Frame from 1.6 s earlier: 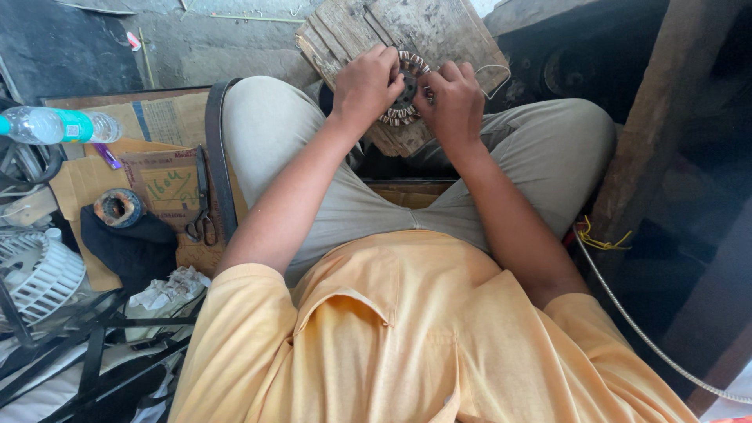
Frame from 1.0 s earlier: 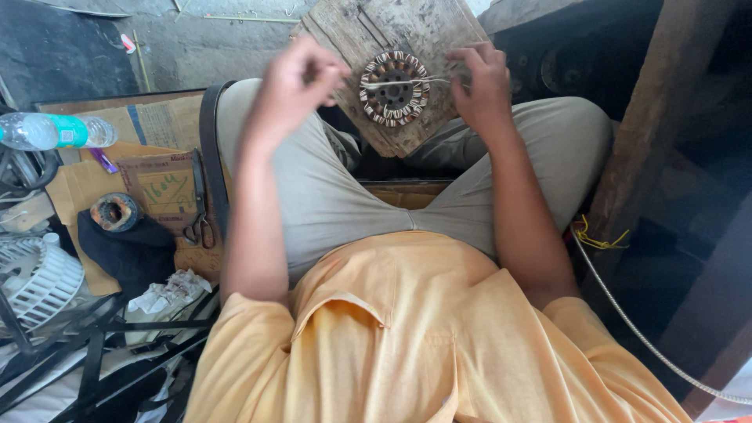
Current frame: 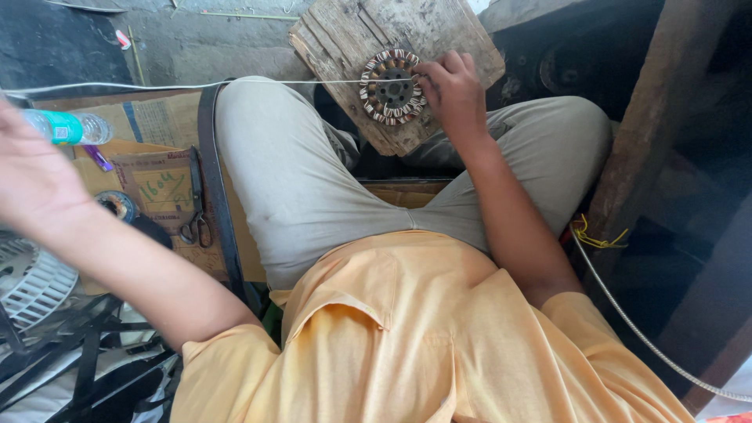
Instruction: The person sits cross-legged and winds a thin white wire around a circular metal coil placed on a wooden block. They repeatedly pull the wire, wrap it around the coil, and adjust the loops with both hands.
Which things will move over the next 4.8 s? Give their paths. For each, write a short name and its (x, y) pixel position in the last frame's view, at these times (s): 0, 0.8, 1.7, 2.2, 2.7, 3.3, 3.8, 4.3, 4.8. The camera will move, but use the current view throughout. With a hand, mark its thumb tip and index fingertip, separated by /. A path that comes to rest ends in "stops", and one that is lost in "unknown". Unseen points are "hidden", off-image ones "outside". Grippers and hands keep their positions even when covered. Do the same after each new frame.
thin white wire: (211, 85) (410, 82) (407, 86) (408, 72) (470, 41) (467, 43) (474, 45) (460, 41) (463, 42)
left hand: outside (398, 88)/(400, 81) (393, 94)/(391, 87) (397, 68)/(391, 70) (385, 55)/(379, 60) (414, 72)/(408, 70) (421, 87)/(413, 86) (412, 81)/(410, 84) (404, 81)/(398, 81)
right hand: (423, 80)/(418, 70) (420, 84)/(417, 76) (428, 84)/(429, 77) (414, 89)/(416, 82) (538, 25)/(534, 20) (558, 64)/(598, 45) (414, 92)/(418, 63) (438, 73)/(446, 67) (448, 76)/(463, 80)

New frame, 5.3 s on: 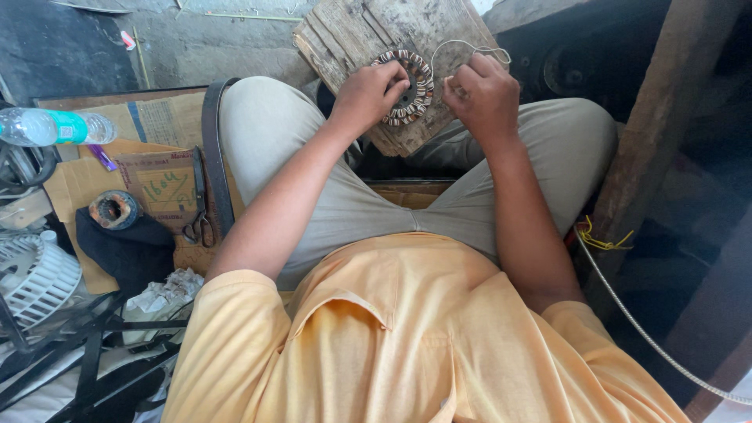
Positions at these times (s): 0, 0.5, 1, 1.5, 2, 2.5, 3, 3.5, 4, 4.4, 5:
thin white wire: (466, 43) (465, 43) (466, 43) (467, 44) (471, 44) (337, 94) (229, 147) (337, 93) (325, 57) stops
left hand: (408, 82)/(402, 80) (407, 84)/(401, 80) (407, 85)/(401, 81) (407, 85)/(401, 81) (407, 87)/(401, 76) (181, 104)/(187, 111) outside/(2, 217) (253, 27)/(257, 26) (417, 76)/(412, 53) (415, 81)/(409, 63) (413, 76)/(414, 65)
right hand: (446, 82)/(462, 86) (450, 77)/(463, 80) (445, 78)/(461, 85) (442, 86)/(457, 90) (429, 77)/(441, 72) (454, 57)/(451, 62) (405, 95)/(404, 81) (425, 67)/(423, 58) (419, 79)/(419, 62) (424, 80)/(425, 67) (424, 74)/(428, 66)

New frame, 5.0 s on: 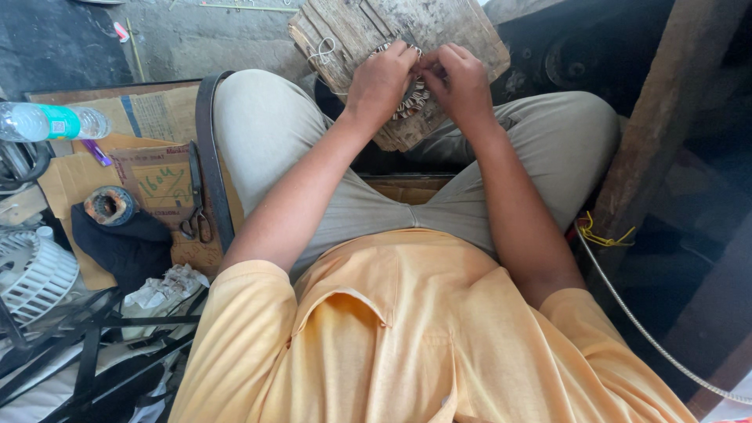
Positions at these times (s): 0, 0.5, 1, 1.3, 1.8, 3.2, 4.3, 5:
thin white wire: (323, 52) (324, 51) (325, 51) (326, 51) (325, 50) (501, 63) (444, 68) (451, 63)
left hand: (412, 73)/(413, 62) (408, 72)/(410, 64) (408, 74)/(409, 67) (398, 75)/(398, 68) (408, 68)/(401, 55) (423, 55)/(407, 48) (476, 220)/(454, 191) (422, 63)/(417, 55)
right hand: (423, 71)/(427, 63) (424, 74)/(426, 67) (427, 75)/(428, 69) (425, 74)/(429, 67) (407, 91)/(414, 79) (424, 68)/(424, 55) (444, 53)/(451, 48) (443, 52)/(460, 55)

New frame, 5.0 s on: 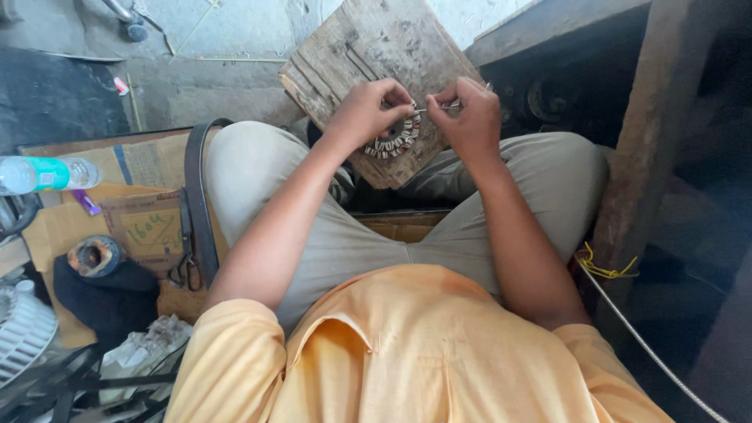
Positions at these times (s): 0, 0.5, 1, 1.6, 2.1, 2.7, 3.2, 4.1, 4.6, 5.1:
thin white wire: (437, 108) (438, 114) (444, 111) (438, 113) (441, 122) (484, 102) (485, 100) (333, 66) (276, 74) (295, 81)
left hand: (411, 109)/(406, 102) (408, 104)/(410, 102) (415, 105)/(412, 104) (410, 105)/(406, 103) (402, 106)/(397, 102) (398, 116)/(393, 110) (402, 124)/(392, 117) (147, 25)/(154, 3) (35, 64)/(29, 54) (109, 18)/(128, 10)
right hand: (430, 99)/(445, 101) (431, 99)/(439, 94) (422, 103)/(430, 98) (420, 111)/(430, 112) (426, 119)/(435, 117) (416, 122)/(427, 118) (422, 105)/(428, 107) (439, 93)/(438, 83) (395, 124)/(387, 101) (418, 110)/(418, 90)

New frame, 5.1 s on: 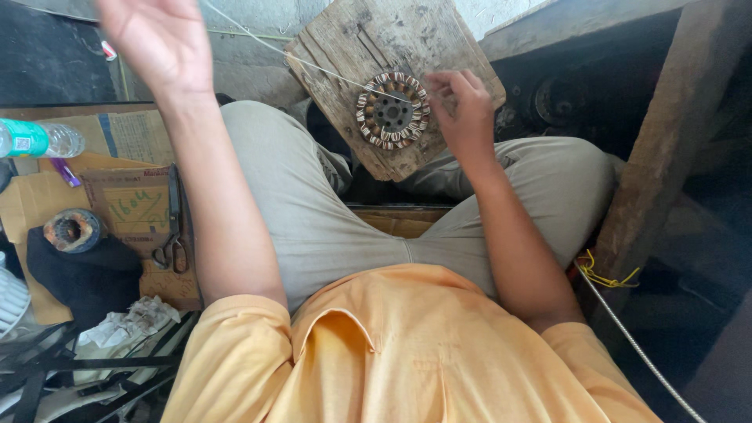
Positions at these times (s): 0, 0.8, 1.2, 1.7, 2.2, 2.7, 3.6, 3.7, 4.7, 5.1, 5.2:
thin white wire: (300, 61) (322, 76) (321, 76) (325, 75) (322, 75) (406, 86) (468, 23) (474, 28) (435, 97) stops
left hand: outside (405, 109)/(405, 97) (398, 92)/(401, 93) (395, 94)/(399, 95) (397, 111)/(395, 99) (406, 93)/(396, 80) (375, 22)/(363, 27) (372, 12)/(365, 13) (427, 76)/(422, 89) (408, 80)/(399, 83) (406, 80)/(399, 85)
right hand: (429, 100)/(430, 78) (423, 105)/(425, 99) (426, 106)/(427, 100) (424, 104)/(425, 99) (425, 103)/(422, 97) (408, 116)/(406, 103) (530, 58)/(545, 24) (537, 59)/(548, 39) (443, 76)/(446, 65) (446, 90)/(453, 90) (442, 93)/(449, 94)

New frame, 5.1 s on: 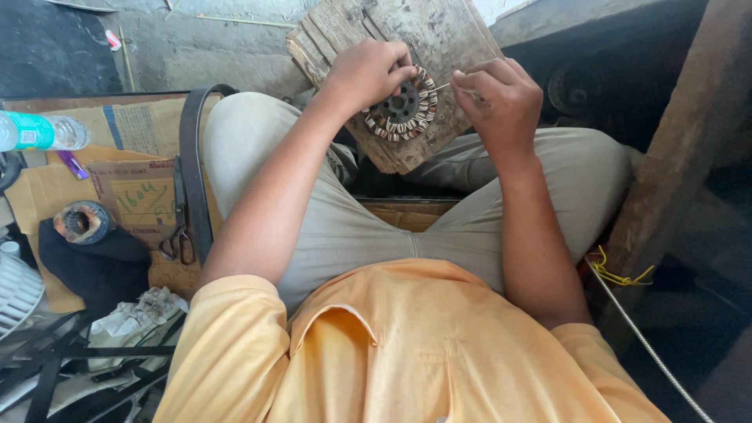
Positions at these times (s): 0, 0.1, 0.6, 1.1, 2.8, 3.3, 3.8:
thin white wire: (444, 87) (441, 87) (442, 88) (443, 86) hidden hidden (343, 82)
left hand: (414, 69)/(405, 72) (412, 69)/(404, 74) (409, 86)/(402, 93) (406, 91)/(406, 95) unknown
right hand: (453, 80)/(460, 79) (448, 82)/(456, 84) (441, 91)/(452, 100) (441, 93)/(447, 99) (460, 69)/(450, 60) (423, 103)/(417, 88) (425, 96)/(420, 85)

